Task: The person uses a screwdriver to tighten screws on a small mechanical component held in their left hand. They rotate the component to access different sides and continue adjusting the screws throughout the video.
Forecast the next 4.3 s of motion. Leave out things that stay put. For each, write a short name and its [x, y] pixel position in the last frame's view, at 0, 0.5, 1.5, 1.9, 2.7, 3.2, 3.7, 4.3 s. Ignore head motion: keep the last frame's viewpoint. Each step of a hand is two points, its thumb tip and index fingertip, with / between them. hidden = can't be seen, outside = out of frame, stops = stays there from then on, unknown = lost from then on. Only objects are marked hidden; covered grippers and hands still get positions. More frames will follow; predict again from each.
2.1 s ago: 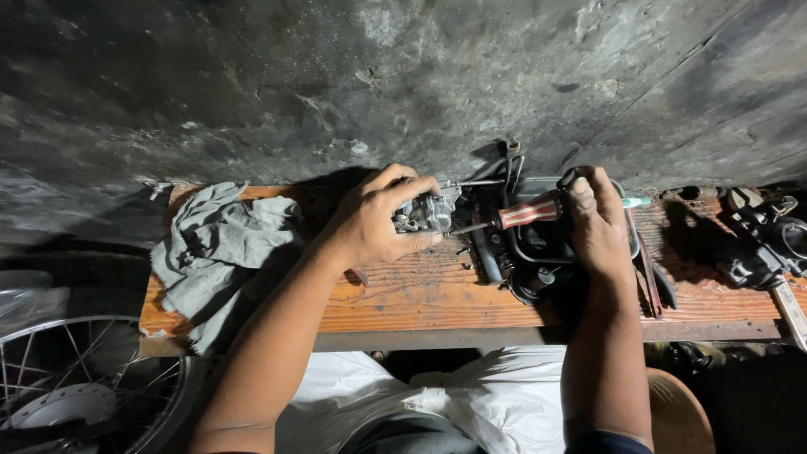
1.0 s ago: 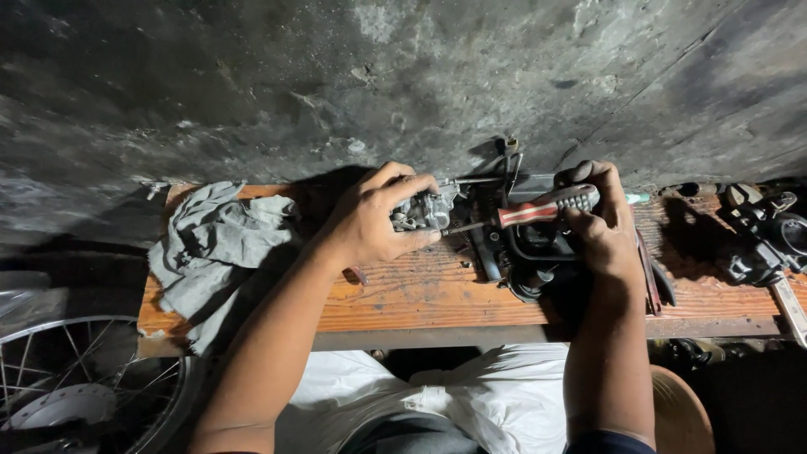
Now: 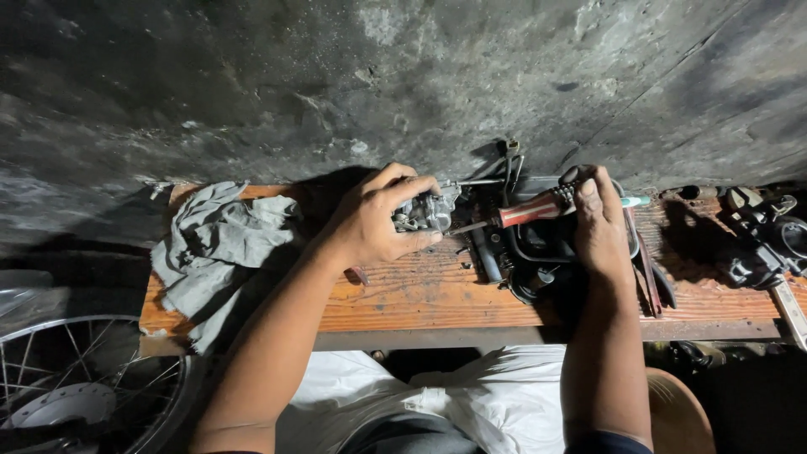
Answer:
right hand: [582, 180]/[568, 174] [572, 196]/[572, 177] [566, 188]/[569, 176] [573, 192]/[571, 177] [581, 180]/[567, 175] [556, 215]/[575, 178] [577, 181]/[564, 184] [575, 199]/[574, 177]

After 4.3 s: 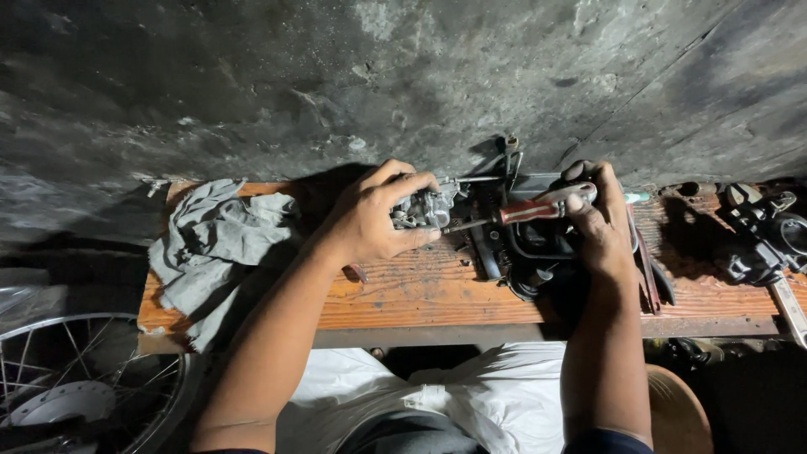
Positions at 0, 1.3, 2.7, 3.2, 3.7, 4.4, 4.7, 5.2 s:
screwdriver with stars-and-stripes handle: [522, 211] [522, 213] [522, 212] [525, 216] [553, 211] [548, 215] [547, 221] [531, 220]
small silver carburetor: [421, 207] [421, 208] [421, 208] [420, 207] [423, 218] [423, 243] [425, 232] [428, 218]
left hand: [435, 239]/[434, 190] [434, 239]/[433, 190] [433, 239]/[434, 191] [434, 239]/[433, 190] [418, 238]/[434, 200] [424, 230]/[431, 212] [432, 214]/[432, 198] [444, 246]/[442, 192]
right hand: [574, 197]/[573, 175] [568, 182]/[562, 182] [573, 191]/[569, 176] [560, 225]/[588, 190] [590, 218]/[621, 187] [582, 208]/[611, 183] [587, 210]/[609, 184] [566, 203]/[581, 187]

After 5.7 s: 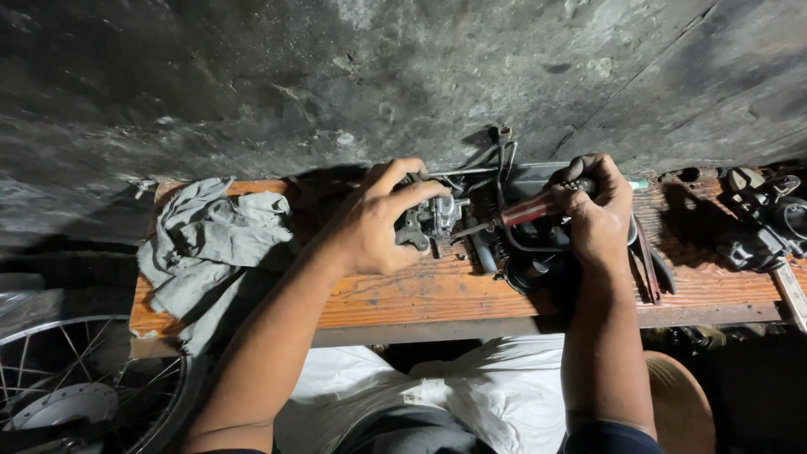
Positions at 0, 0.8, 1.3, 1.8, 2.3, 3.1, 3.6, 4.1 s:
right hand: [564, 187]/[575, 176] [561, 172]/[561, 177] [559, 181]/[562, 172] [555, 212]/[577, 175] [561, 183]/[560, 181] [567, 183]/[565, 170] [572, 186]/[571, 171] [567, 204]/[585, 175]

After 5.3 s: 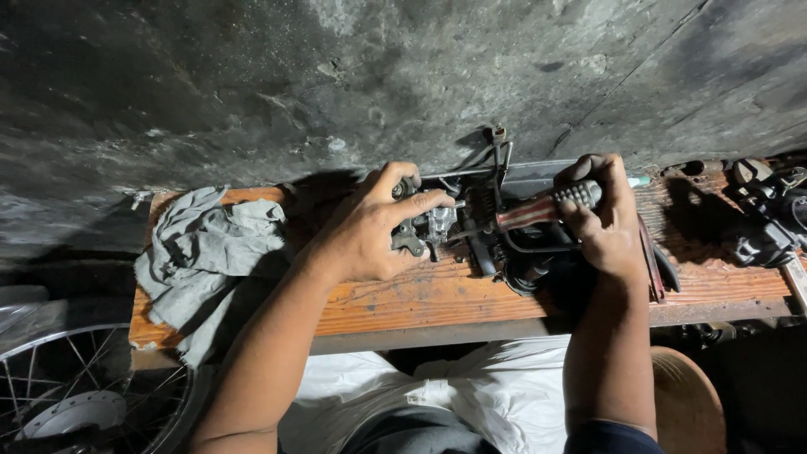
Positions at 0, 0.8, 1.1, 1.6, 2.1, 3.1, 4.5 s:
right hand: [569, 196]/[580, 172] [558, 199]/[570, 174] [566, 192]/[574, 173] [572, 191]/[565, 184] [563, 197]/[569, 174] [555, 208]/[568, 179] [575, 186]/[561, 184]

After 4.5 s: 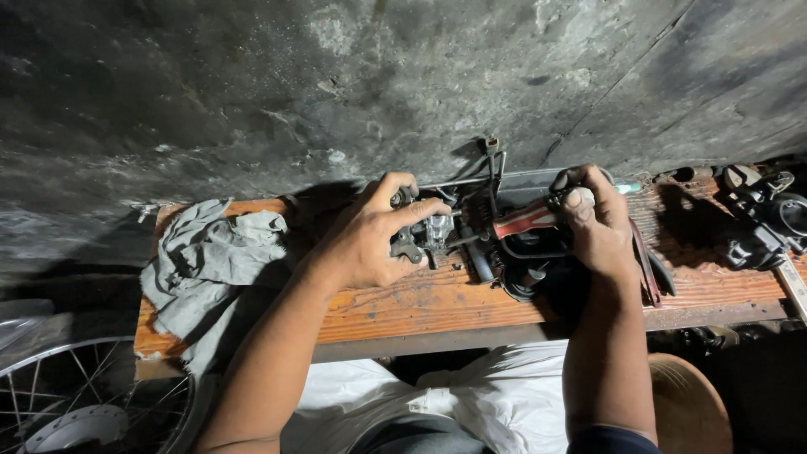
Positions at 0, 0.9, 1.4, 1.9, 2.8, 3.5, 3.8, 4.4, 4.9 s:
right hand: [569, 192]/[555, 190] [558, 197]/[556, 188] [564, 211]/[564, 180] [547, 228]/[569, 187] [555, 207]/[559, 194] [561, 203]/[567, 183] [551, 222]/[566, 182] [566, 207]/[563, 184] [552, 227]/[565, 186]

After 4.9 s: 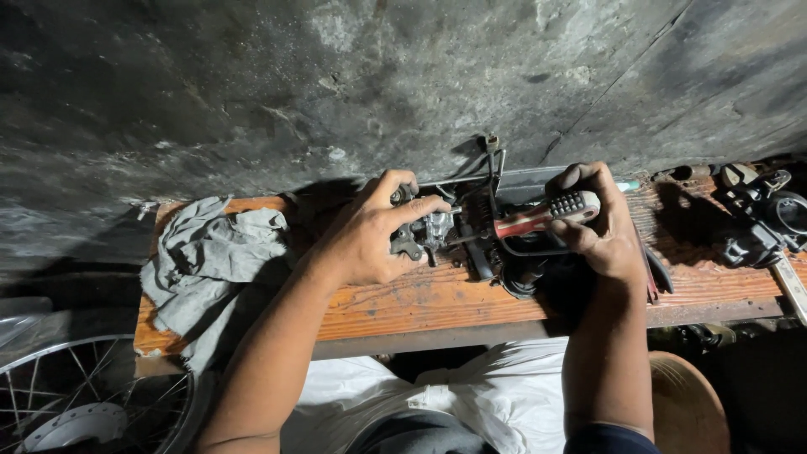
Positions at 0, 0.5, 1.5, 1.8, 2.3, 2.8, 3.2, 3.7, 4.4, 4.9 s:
right hand: [553, 225]/[566, 184] [565, 194]/[556, 192] [559, 205]/[563, 182] [552, 214]/[573, 176] [563, 198]/[571, 175] [572, 186]/[557, 184] [554, 215]/[563, 180] [548, 225]/[571, 180] [549, 242]/[569, 217] [564, 197]/[564, 186]

